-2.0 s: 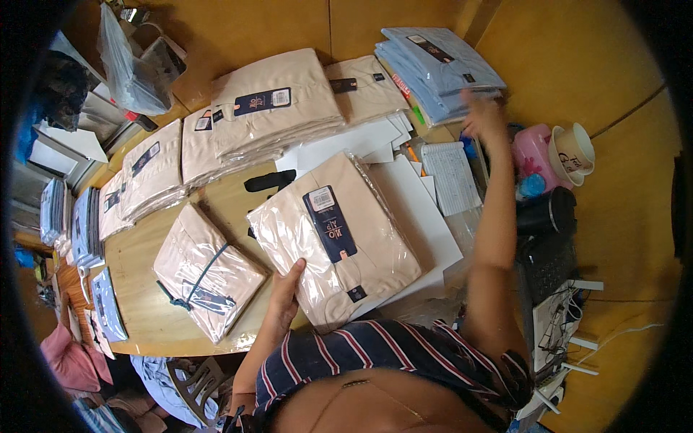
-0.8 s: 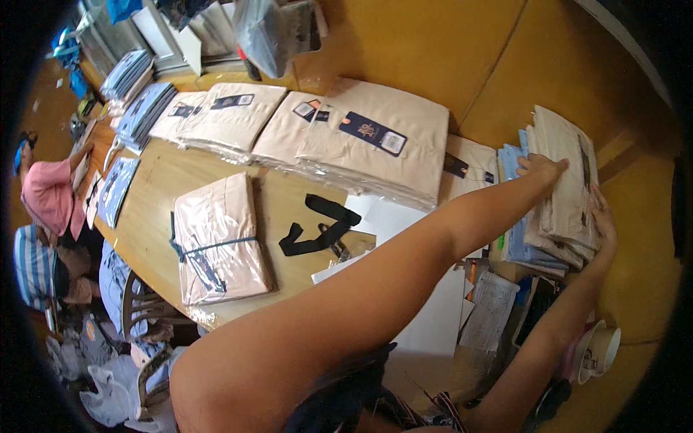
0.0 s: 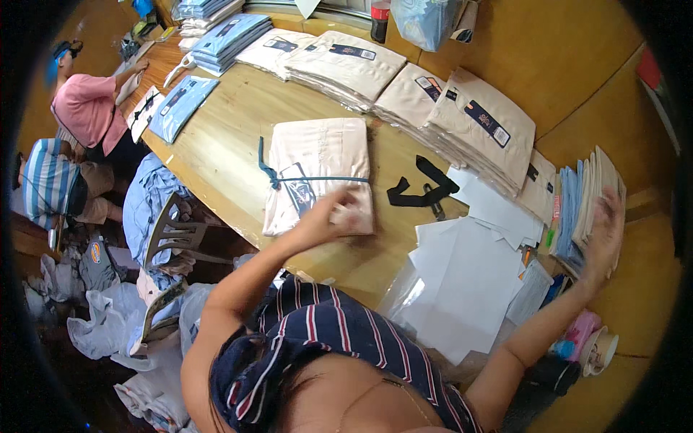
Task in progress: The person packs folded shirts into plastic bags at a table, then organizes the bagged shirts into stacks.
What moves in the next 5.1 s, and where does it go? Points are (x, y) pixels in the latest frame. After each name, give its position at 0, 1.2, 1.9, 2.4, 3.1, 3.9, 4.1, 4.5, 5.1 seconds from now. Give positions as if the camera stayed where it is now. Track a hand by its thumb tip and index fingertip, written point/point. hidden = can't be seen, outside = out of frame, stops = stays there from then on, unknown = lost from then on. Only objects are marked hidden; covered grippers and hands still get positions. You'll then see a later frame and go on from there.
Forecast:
stack of bagged beige shirts: (601, 200) (542, 152) stops
bagged beige shirt with slanted tag: (319, 175) (277, 160) (274, 160) (274, 160) (274, 160) (272, 163) (316, 179) (400, 227) (286, 171)
blue fabric tie: (309, 179) (229, 148) (222, 141) (214, 132) (216, 137) (249, 152) stops
left hand: (354, 221)/(358, 191) (237, 148)/(237, 147) (231, 137)/(233, 137) (230, 140)/(232, 142) (234, 150)/(229, 138) (232, 159)/(239, 146) (235, 158)/(238, 142) (232, 142)/(233, 134) (275, 66)/(273, 68)
right hand: (597, 207)/(603, 189) (253, 162)/(256, 151) (244, 145)/(243, 144) (255, 117)/(256, 114) (307, 138)/(321, 123) (304, 162)/(315, 160) (347, 178)/(366, 167) (425, 233)/(453, 228) (316, 169)/(328, 163)

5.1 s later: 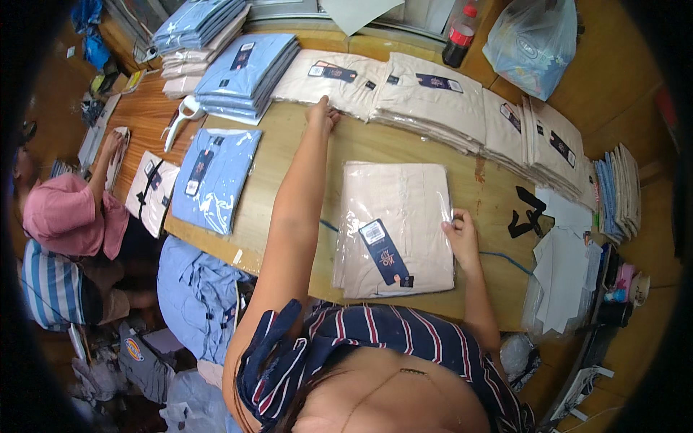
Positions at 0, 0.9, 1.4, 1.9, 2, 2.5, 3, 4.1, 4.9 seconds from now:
bagged beige shirt with slanted tag: (396, 227) (433, 287) hidden hidden hidden hidden hidden hidden hidden
bagged beige shirt: (385, 243) (385, 243) hidden hidden hidden hidden (418, 165) hidden hidden
blue fabric tie: (500, 257) (500, 257) (500, 257) (476, 256) (479, 255) (344, 235) (324, 262) (291, 57) (366, 119)
bagged beige shirt: (330, 82) (399, 220) (400, 229) (400, 229) (400, 229) (398, 229) (421, 222) (325, 80) (315, 76)
left hand: (327, 98)/(320, 100) (426, 85)/(450, 75) (316, 219)/(304, 218) (313, 204)/(309, 200) (296, 206)/(294, 199) (324, 218)/(326, 218) (366, 250)/(340, 227) (303, 78)/(294, 62) (390, 123)/(387, 120)
right hand: (444, 223)/(451, 212) (446, 195)/(449, 158) (454, 234)/(462, 213) (464, 242)/(468, 238) (469, 237)/(471, 229) (452, 232)/(442, 236) (438, 244)/(450, 215) (341, 93)/(371, 82) (448, 167)/(453, 162)

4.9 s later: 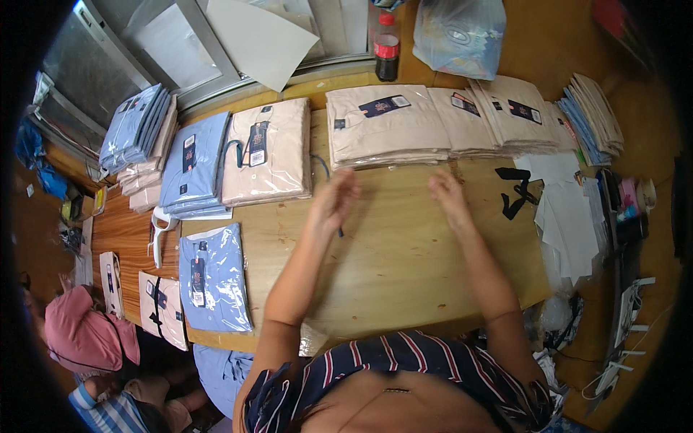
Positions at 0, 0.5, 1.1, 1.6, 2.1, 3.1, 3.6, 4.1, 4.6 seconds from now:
stack of bagged beige shirts: (384, 122) (374, 122) (386, 205) (364, 139) (368, 132) stops
bagged beige shirts with orange tag: (460, 117) (460, 117) (460, 117) (460, 117) (460, 117) (482, 160) (483, 192) (446, 133) (445, 136)
stack of bagged beige shirts: (514, 111) (514, 111) (514, 111) (514, 111) (514, 111) (504, 113) (500, 115) (508, 124) (509, 129)
left hand: (355, 171)/(351, 167) (374, 131)/(377, 136) (354, 220)/(347, 211) (326, 138)/(313, 122) (423, 124)/(411, 109) (455, 188)/(434, 194) (464, 238)/(467, 239) (433, 156)/(443, 157) (490, 142)/(491, 150)
right hand: (426, 186)/(429, 176) (448, 180)/(439, 179) (439, 176)/(441, 168) (389, 140)/(401, 121) (509, 152)/(508, 145) (520, 120)/(508, 129) (515, 123)/(507, 126) (528, 129)/(522, 128) (558, 137)/(567, 145)

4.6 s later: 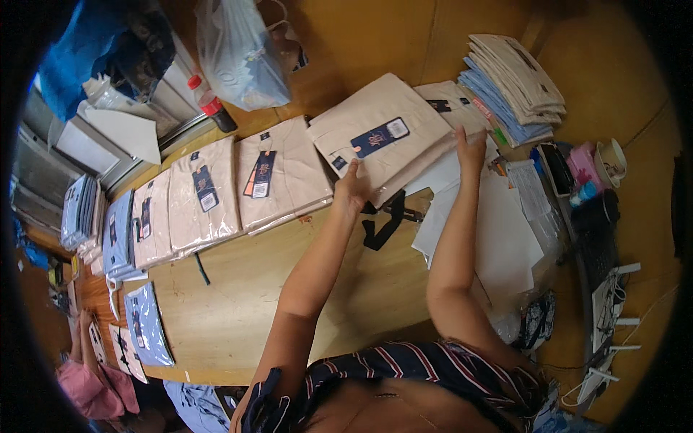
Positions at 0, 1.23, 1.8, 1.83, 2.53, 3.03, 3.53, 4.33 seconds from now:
stack of bagged beige shirts: (381, 135) (375, 156) (368, 141) stops
bagged beige shirt: (455, 108) (454, 93) (411, 97) (383, 149) (149, 248) (148, 216) stops
stack of white paper sheets: (493, 238) (493, 238) (493, 238) (493, 238) (493, 238) (493, 238) (478, 237) (491, 245)
black fabric tie: (384, 221) (384, 221) (384, 221) (384, 221) (384, 221) (384, 221) (396, 199) (401, 201)
left hand: (351, 160)/(362, 166) (396, 169)/(411, 167) (268, 218)/(241, 196) (248, 241)/(202, 217) (104, 314)/(91, 309) (170, 256)/(155, 242) (397, 227)/(396, 213) (446, 289)/(440, 288)
right hand: (451, 126)/(473, 130) (464, 90)/(478, 89) (516, 84)/(521, 53) (490, 106)/(493, 68) (172, 258)/(175, 232) (185, 234)/(182, 201) (516, 234)/(530, 237) (521, 236)/(534, 228)

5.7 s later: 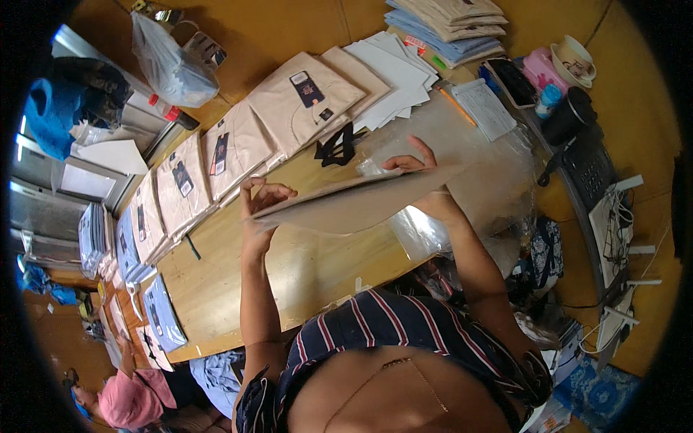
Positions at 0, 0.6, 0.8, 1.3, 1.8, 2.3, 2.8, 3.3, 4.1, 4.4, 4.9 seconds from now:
bagged beige shirt: (362, 78) (362, 78) (362, 78) (362, 78) (326, 53) (365, 76) (365, 78) (375, 79) (336, 1) outside (433, 24)
stack of white paper sheets: (352, 202) (314, 162) (313, 171) (416, 48) (389, 39) (371, 32) (334, 64) stops
left hand: (292, 207)/(265, 181) (296, 199)/(255, 164) (297, 191)/(281, 176) (418, 108)/(406, 93) (333, 71)/(329, 60) (393, 101)/(390, 83) (377, 117)/(378, 97) (320, 144)/(321, 116) (332, 129)/(324, 107) (309, 125)/(300, 100) (323, 134)/(314, 107)
right hand: (395, 189)/(400, 151) (387, 178)/(395, 136) (369, 201)/(374, 165) (509, 146)/(520, 136) (446, 104)/(456, 96) (414, 91)/(436, 84) (408, 87)/(420, 80) (398, 75)/(403, 71) outside outside (497, 36)/(510, 31)

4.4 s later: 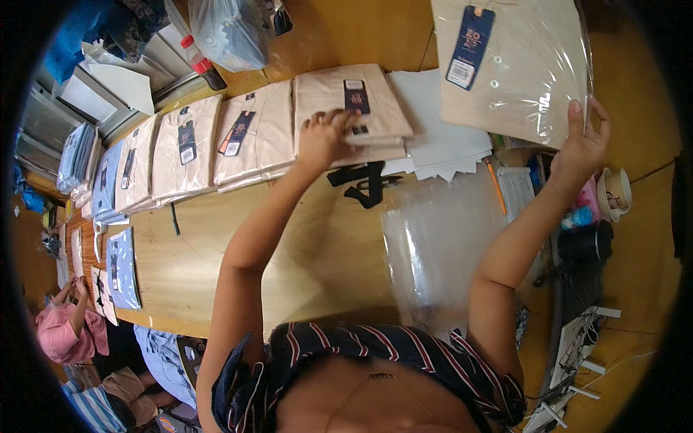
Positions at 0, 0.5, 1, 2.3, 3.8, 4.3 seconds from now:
stack of bagged beige shirts: (349, 110) (362, 110) (342, 67) (261, 301) hidden hidden
bagged beige shirt: (514, 65) (535, 120) (397, 145) hidden hidden hidden
large clear plastic bag: hidden hidden hidden outside (299, 425) (299, 426)
left hand: (350, 144)/(353, 114) (359, 157)/(362, 126) (325, 70)/(312, 58) (275, 384)/(259, 383) (313, 391)/(316, 389) (314, 402)/(310, 408)
right hand: (575, 102)/(587, 99) (586, 172)/(595, 169) (428, 150)/(436, 145) (270, 324)/(259, 323) (269, 377)/(272, 380) (270, 366)/(272, 368)

